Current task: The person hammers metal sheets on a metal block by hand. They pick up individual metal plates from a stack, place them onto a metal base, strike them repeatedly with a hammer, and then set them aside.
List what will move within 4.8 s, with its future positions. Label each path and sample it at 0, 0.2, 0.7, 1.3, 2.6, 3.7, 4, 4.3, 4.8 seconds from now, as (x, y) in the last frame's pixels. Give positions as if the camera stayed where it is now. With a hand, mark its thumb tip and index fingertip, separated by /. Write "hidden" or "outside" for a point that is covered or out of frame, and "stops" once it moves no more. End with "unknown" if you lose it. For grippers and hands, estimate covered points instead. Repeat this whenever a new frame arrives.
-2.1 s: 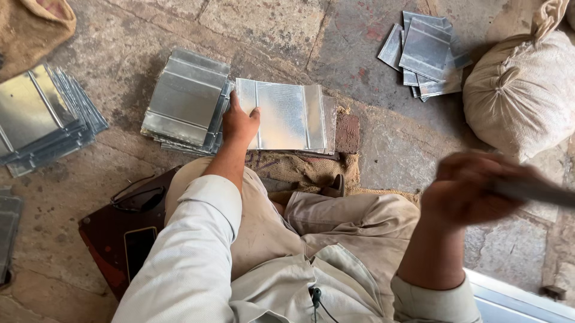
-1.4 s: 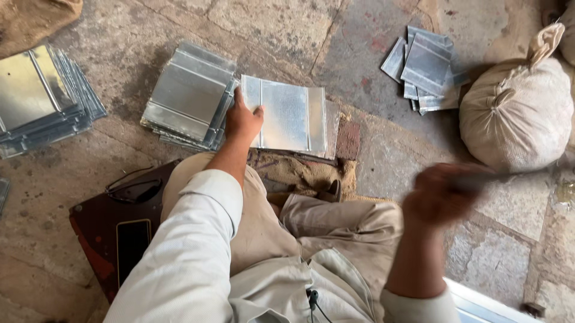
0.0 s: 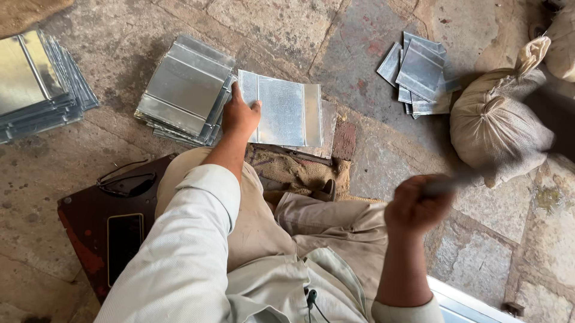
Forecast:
shiny ridged metal sheet: (281, 111) (281, 111) (281, 109) (282, 112) (286, 123) (305, 137) stops
metal hammer: (499, 163) (480, 225) (370, 154) (378, 154) (342, 132) (366, 176) (369, 162) (479, 170) (383, 140)
left hand: (258, 101)/(231, 79) (259, 102)/(234, 80) (259, 101)/(233, 79) (262, 102)/(239, 77) (264, 108)/(246, 82) (280, 133)/(259, 113) (291, 142)/(267, 107) stops
right hand: (413, 181)/(420, 187) (391, 190)/(388, 192) (351, 195)/(357, 196) (361, 192)/(365, 194) (338, 154)/(343, 157) (357, 175)/(355, 185) (355, 179)/(354, 183) (429, 180)/(425, 180) (366, 163)/(365, 162)

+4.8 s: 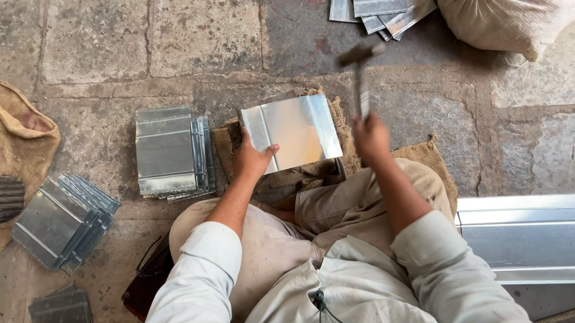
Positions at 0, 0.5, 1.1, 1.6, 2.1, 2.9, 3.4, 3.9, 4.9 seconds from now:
shiny ridged metal sheet: (290, 134) (292, 130) (290, 127) (292, 123) (288, 122) (288, 119) (289, 116) (286, 117) (285, 113)
metal hammer: (361, 85) (354, 94) (369, 88) (456, 73) (420, 70) (447, 79) (419, 72) (386, 75) (360, 111)
left hand: (278, 146)/(241, 127) (278, 143)/(241, 125) (276, 140)/(239, 123) (278, 138)/(241, 122) (275, 134)/(236, 118) (274, 131)/(237, 116) (272, 128)/(238, 113) (269, 128)/(236, 113) (265, 124)/(235, 110)
right hand: (358, 119)/(359, 118) (356, 117)/(355, 118) (359, 119)/(358, 119) (409, 100)/(404, 106) (388, 107)/(388, 111) (394, 111)/(393, 112) (383, 112)/(385, 114) (371, 119)/(371, 119) (352, 135)/(355, 135)

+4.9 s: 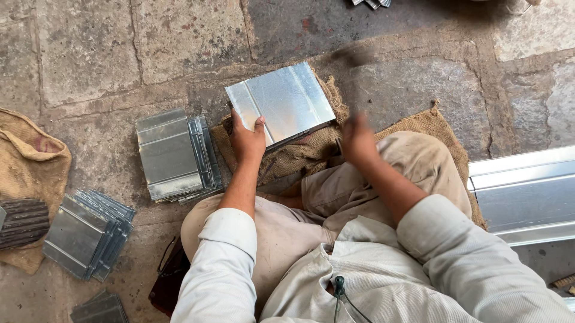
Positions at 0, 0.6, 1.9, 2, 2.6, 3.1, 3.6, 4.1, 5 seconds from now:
shiny ridged metal sheet: (280, 104) (280, 103) (274, 97) (273, 100) (272, 100) (280, 103) (257, 113) (255, 111) (266, 124)
metal hammer: (354, 90) (388, 77) (339, 119) (354, 101) (337, 125) (369, 117) (361, 133) (360, 135) (373, 75)
left hand: (262, 118)/(230, 109) (260, 116)/(231, 106) (253, 113)/(227, 103) (252, 113)/(228, 102) (251, 112)/(227, 102) (249, 117)/(245, 112) (222, 133)/(223, 134) (210, 136)/(210, 133) (245, 142)/(225, 142)
right hand: (350, 116)/(353, 115) (362, 113)/(359, 112) (340, 145)/(348, 145) (348, 142)/(354, 143) (343, 153)/(349, 148) (358, 137)/(360, 140) (351, 138)/(352, 144) (350, 139)/(353, 146) (362, 125)/(367, 123)

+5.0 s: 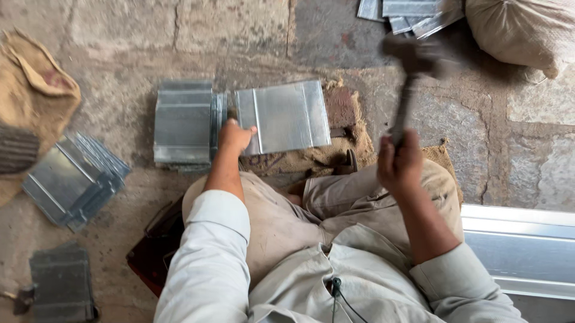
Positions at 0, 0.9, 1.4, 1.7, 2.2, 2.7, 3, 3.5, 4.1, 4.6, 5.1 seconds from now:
shiny ridged metal sheet: (282, 118) (279, 114) (267, 112) (262, 98) (271, 94) (272, 106) (291, 115) (290, 113) (286, 131) stops
metal hammer: (407, 94) (362, 131) (360, 131) (360, 130) (355, 133) (356, 132) (360, 133) (358, 131) (358, 126) (347, 105) (334, 112)
left hand: (257, 129)/(237, 125) (239, 115)/(241, 121) (232, 110)/(236, 111) (231, 105)/(236, 104) (259, 95)/(253, 91) (258, 129)/(263, 134) (321, 156)/(322, 161) (282, 87)/(261, 67) (281, 119)/(276, 88) (297, 135)/(279, 91) (297, 134)/(280, 90)
right hand: (384, 139)/(389, 138) (356, 148)/(358, 154) (347, 151)/(354, 152) (345, 152)/(353, 152) (340, 155)/(347, 154) (339, 155)/(350, 153) (342, 153)/(352, 154) (343, 156)/(354, 155) (352, 151)/(358, 148) (351, 134)/(355, 124) (348, 145)/(353, 132)

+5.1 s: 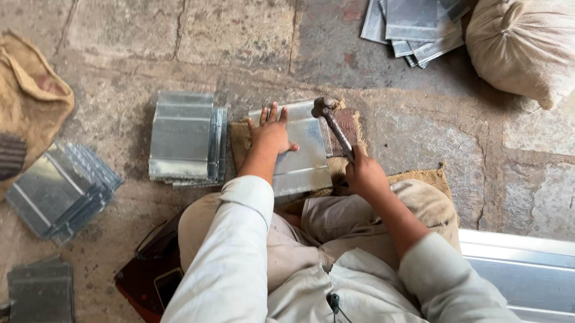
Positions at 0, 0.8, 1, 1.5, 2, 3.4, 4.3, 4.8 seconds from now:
metal hammer: (337, 131) (343, 116) (325, 135) (363, 151) (362, 156) (333, 127) (353, 84) (341, 113)
left hand: (299, 151)/(284, 106) (304, 150)/(287, 107) (305, 151)/(286, 106) (303, 147)/(273, 112) (256, 160)/(236, 161) (270, 146)/(235, 132) (269, 149)/(237, 117) (270, 149)/(238, 116)
right hand: (349, 164)/(354, 151) (350, 154)/(355, 145) (346, 164)/(348, 153) (364, 177)/(365, 177) (360, 177)/(360, 176) (354, 151)/(354, 145) (361, 115)/(359, 122) (353, 128)/(350, 143)

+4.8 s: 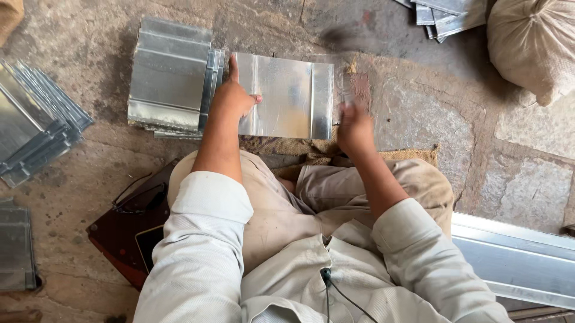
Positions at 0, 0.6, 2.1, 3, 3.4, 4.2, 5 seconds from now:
shiny ridged metal sheet: (284, 97) (283, 96) (282, 93) (283, 92) (283, 92) (281, 86) (280, 82)
metal hammer: (349, 72) (493, 115) (384, 81) (340, 80) (538, 130) (492, 138) (333, 106)
left hand: (258, 100)/(224, 54) (259, 98)/(225, 54) (259, 97)/(226, 54) (259, 95)/(223, 50) (259, 91)/(222, 49) (253, 77)/(228, 60) (246, 73)/(227, 61)
right hand: (358, 92)/(350, 108) (422, 114)/(404, 106) (355, 110)/(349, 120) (348, 111)/(355, 124) (440, 98)/(428, 95) (392, 120)/(387, 120) (353, 127)/(356, 136)

